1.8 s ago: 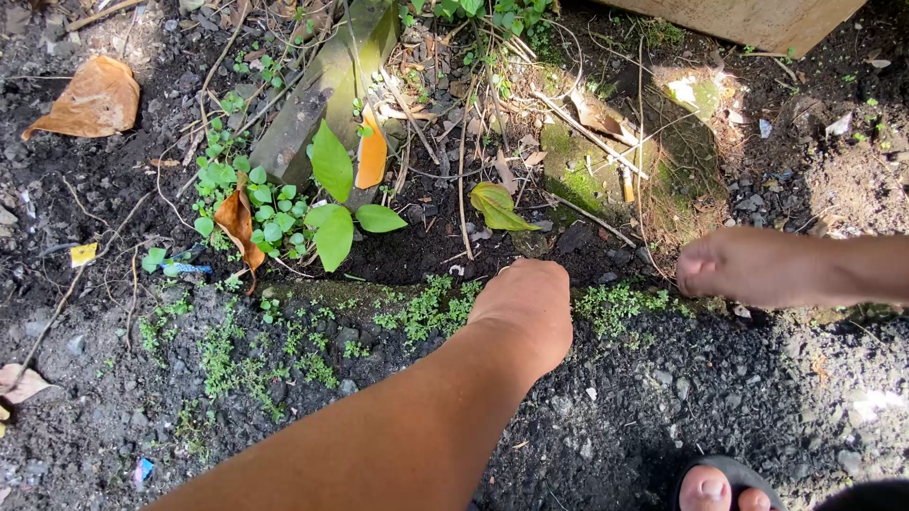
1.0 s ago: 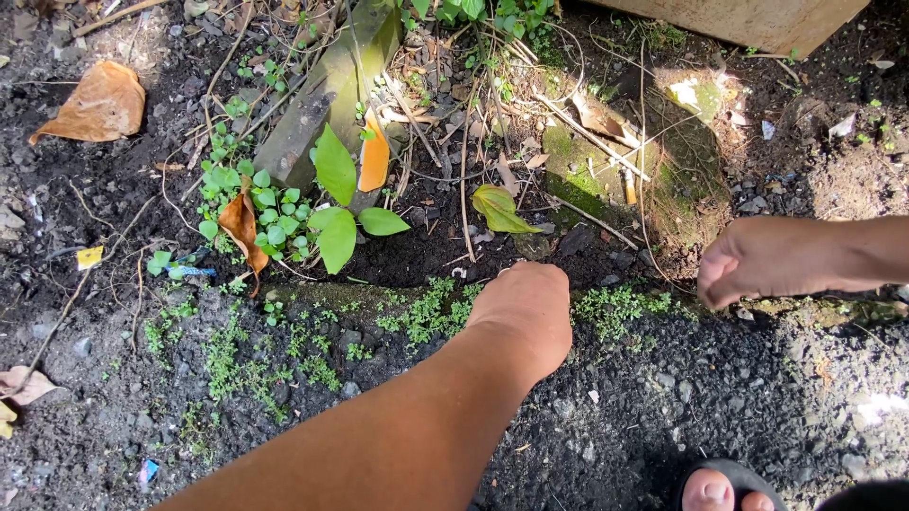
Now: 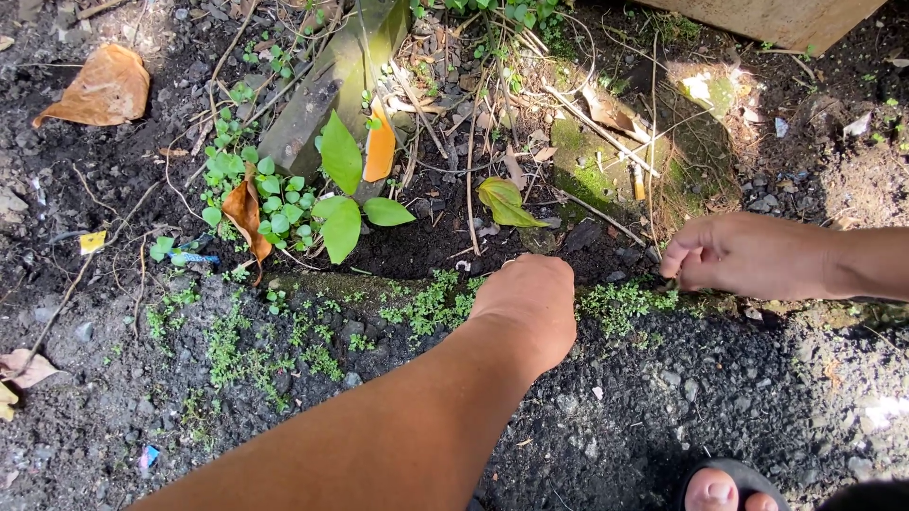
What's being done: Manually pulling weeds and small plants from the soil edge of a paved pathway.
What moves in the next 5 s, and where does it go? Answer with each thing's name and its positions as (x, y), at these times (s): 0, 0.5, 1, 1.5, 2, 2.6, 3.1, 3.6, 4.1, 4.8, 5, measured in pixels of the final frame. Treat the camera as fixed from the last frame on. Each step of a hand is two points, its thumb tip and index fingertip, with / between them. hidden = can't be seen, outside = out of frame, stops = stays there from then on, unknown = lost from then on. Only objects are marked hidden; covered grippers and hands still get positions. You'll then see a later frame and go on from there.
left hand: (544, 321)/(546, 304) (543, 320)/(545, 305) (552, 318)/(553, 299) (558, 320)/(558, 291) (552, 321)/(558, 310) (545, 293)/(550, 276) (568, 268)/(577, 251) (574, 316)/(571, 294) (605, 294)/(592, 262) (596, 317)/(591, 286) (614, 328)/(603, 287)
right hand: (675, 277)/(681, 280) (662, 288)/(666, 286) (663, 311)/(677, 304) (678, 283)/(684, 281) (677, 295)/(673, 302) (679, 300)/(690, 302) (648, 306)/(646, 293) (630, 298)/(642, 298) (622, 297)/(622, 287) (634, 331)/(636, 308) (629, 330)/(650, 321)

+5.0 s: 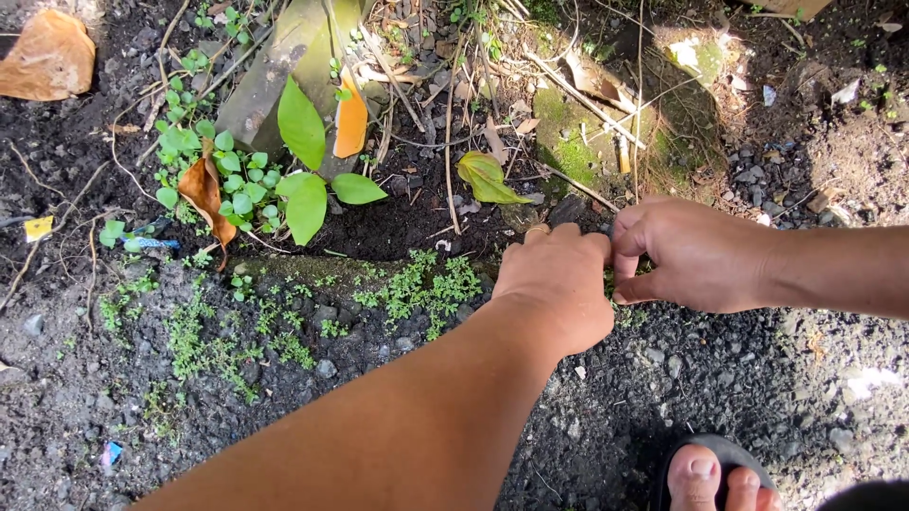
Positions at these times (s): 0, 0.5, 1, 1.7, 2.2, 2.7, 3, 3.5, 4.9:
small-leaved green weed tuft: (611, 285) (628, 263) hidden hidden hidden hidden hidden hidden hidden
left hand: (597, 302)/(586, 262) (601, 308)/(610, 299) (570, 306)/(579, 282) (575, 306)/(587, 289) (566, 301)/(570, 275) (585, 316)/(594, 301) (582, 325)/(603, 301) (579, 291)/(586, 276) (617, 272)/(599, 235)
right hand: (612, 305)/(632, 295) (627, 267)/(622, 261) (653, 234)/(660, 235) (639, 265)/(637, 251) (633, 234)/(632, 230) (648, 260)/(662, 264) (672, 289)/(678, 283) (700, 290)/(706, 289) (629, 256)/(629, 238)

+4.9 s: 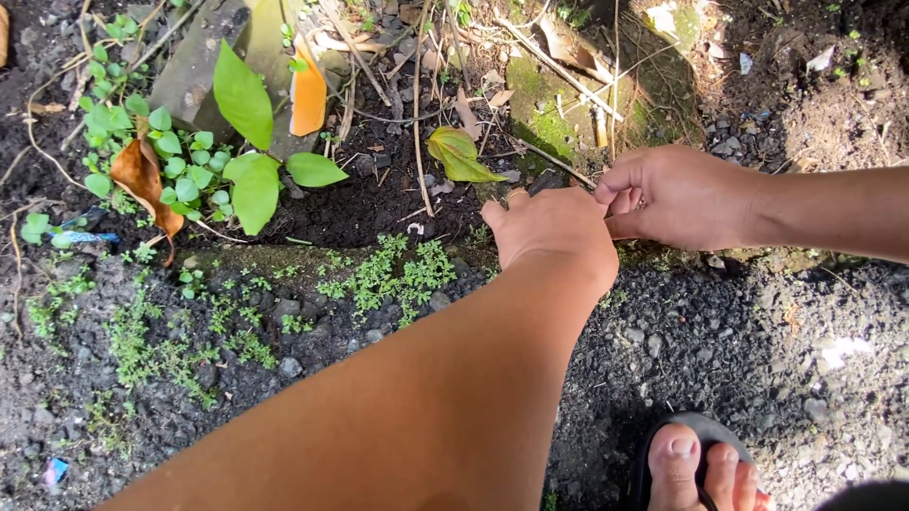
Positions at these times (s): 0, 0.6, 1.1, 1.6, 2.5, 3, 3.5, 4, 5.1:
left hand: (588, 254)/(570, 217) (554, 248)/(531, 216) (542, 227)/(512, 186) (529, 226)/(516, 208) (543, 271)/(557, 266) (535, 249)/(517, 217) (568, 280)/(548, 264) (543, 268)/(542, 242) (495, 234)/(488, 202)
right hand: (600, 237)/(600, 219) (588, 245)/(589, 234) (569, 271)/(557, 244) (571, 220)/(573, 206) (593, 216)/(601, 197) (580, 318)/(556, 275) (609, 185)/(621, 184) (610, 271)/(606, 246) (602, 256)/(597, 233)

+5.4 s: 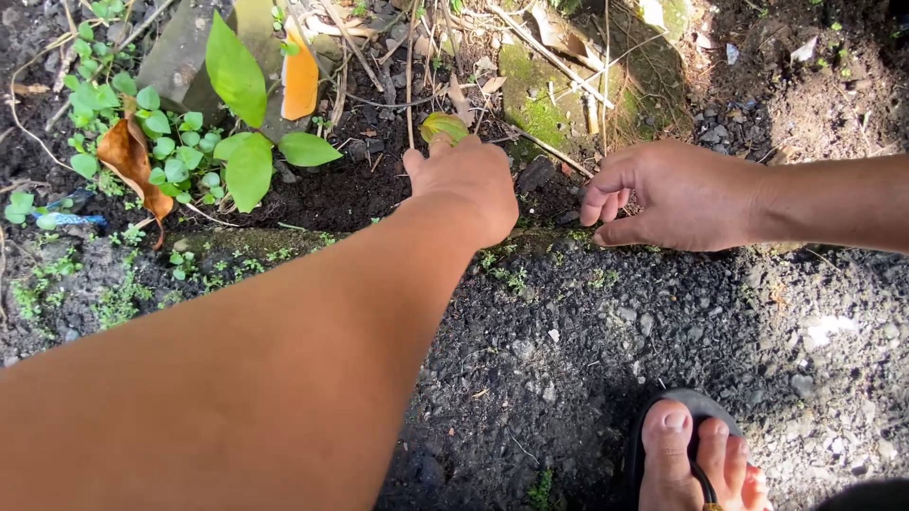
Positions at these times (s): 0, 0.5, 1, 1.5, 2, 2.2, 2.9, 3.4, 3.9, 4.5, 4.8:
left hand: (483, 208)/(484, 177) (503, 238)/(507, 240) (514, 312)/(519, 276) (501, 228)/(495, 202) (511, 300)/(503, 274) (509, 293)/(513, 282) (501, 279)/(500, 267) (483, 271)/(491, 264) (497, 283)/(498, 268) (519, 285)/(515, 265) (510, 290)/(520, 275)
right hand: (591, 247)/(587, 226) (597, 249)/(591, 225) (596, 251)/(589, 224) (573, 292)/(555, 248) (567, 245)/(570, 225) (566, 267)/(557, 252) (572, 248)/(572, 221) (574, 244)/(574, 219) stops

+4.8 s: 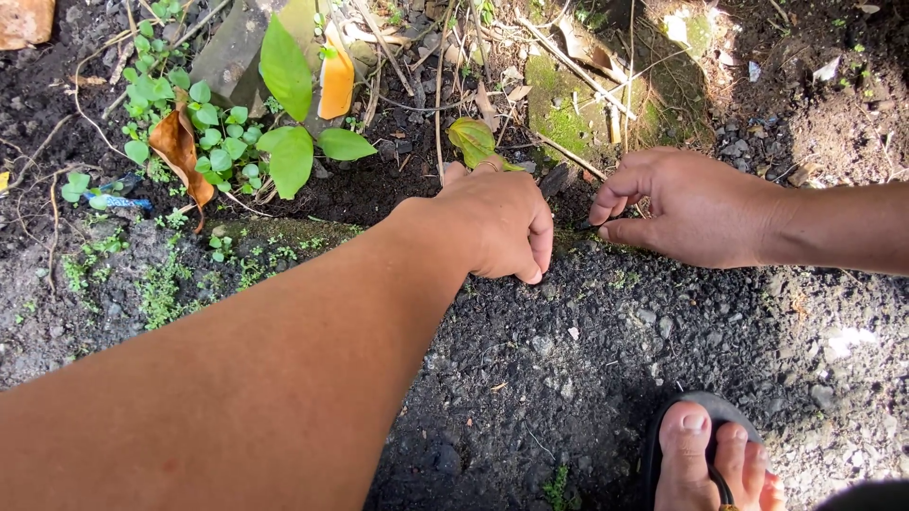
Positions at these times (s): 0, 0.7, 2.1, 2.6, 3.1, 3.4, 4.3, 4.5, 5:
left hand: (527, 288)/(538, 274) (511, 275)/(508, 263) (450, 215)/(491, 227) (458, 196)/(439, 196) (469, 227)/(440, 193) (442, 224)/(425, 179) (457, 245)/(436, 193) (428, 196)/(425, 168) (418, 230)/(408, 199)
right hand: (596, 244)/(597, 221) (605, 302)/(608, 262) (596, 258)/(603, 242) (597, 258)/(602, 242) (598, 259)/(603, 243) (599, 260)/(602, 246) stops

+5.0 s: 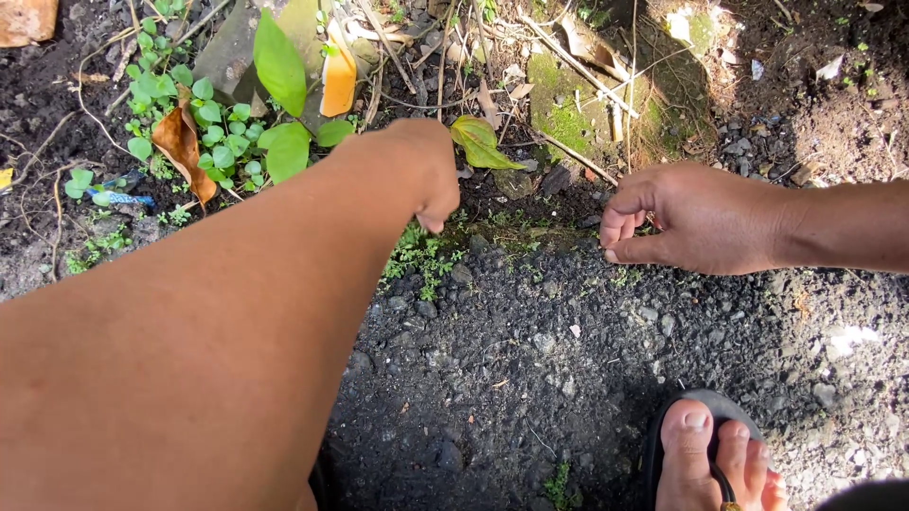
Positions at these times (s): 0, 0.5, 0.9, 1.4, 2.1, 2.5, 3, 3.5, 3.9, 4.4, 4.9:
small-leaved green weed clump: (422, 255) (422, 255) (422, 255) (422, 255) (422, 255) (422, 255) (422, 255) (422, 255) (422, 255) (409, 254) (391, 145)
tiny green weed sprig: hidden hidden hidden hidden hidden hidden (450, 254) (452, 211) stops
left hand: (421, 229)/(411, 199) (406, 215)/(387, 191) (449, 256)/(424, 250) (455, 264)/(441, 240) (443, 260)/(429, 237) (442, 249)/(426, 218) (447, 256)/(430, 219) (442, 133)/(424, 132) (325, 177)/(330, 171) (388, 278)/(418, 252) (397, 143)/(399, 137)
right hand: (603, 263)/(608, 250) (601, 262)/(606, 249) (601, 262)/(606, 247) (604, 263)/(608, 248) (602, 263)/(604, 248) (604, 264)/(606, 251) (603, 264)/(608, 251) (598, 261)/(601, 248) (565, 283)/(558, 250) (445, 257)/(458, 251) (475, 240)/(474, 240)

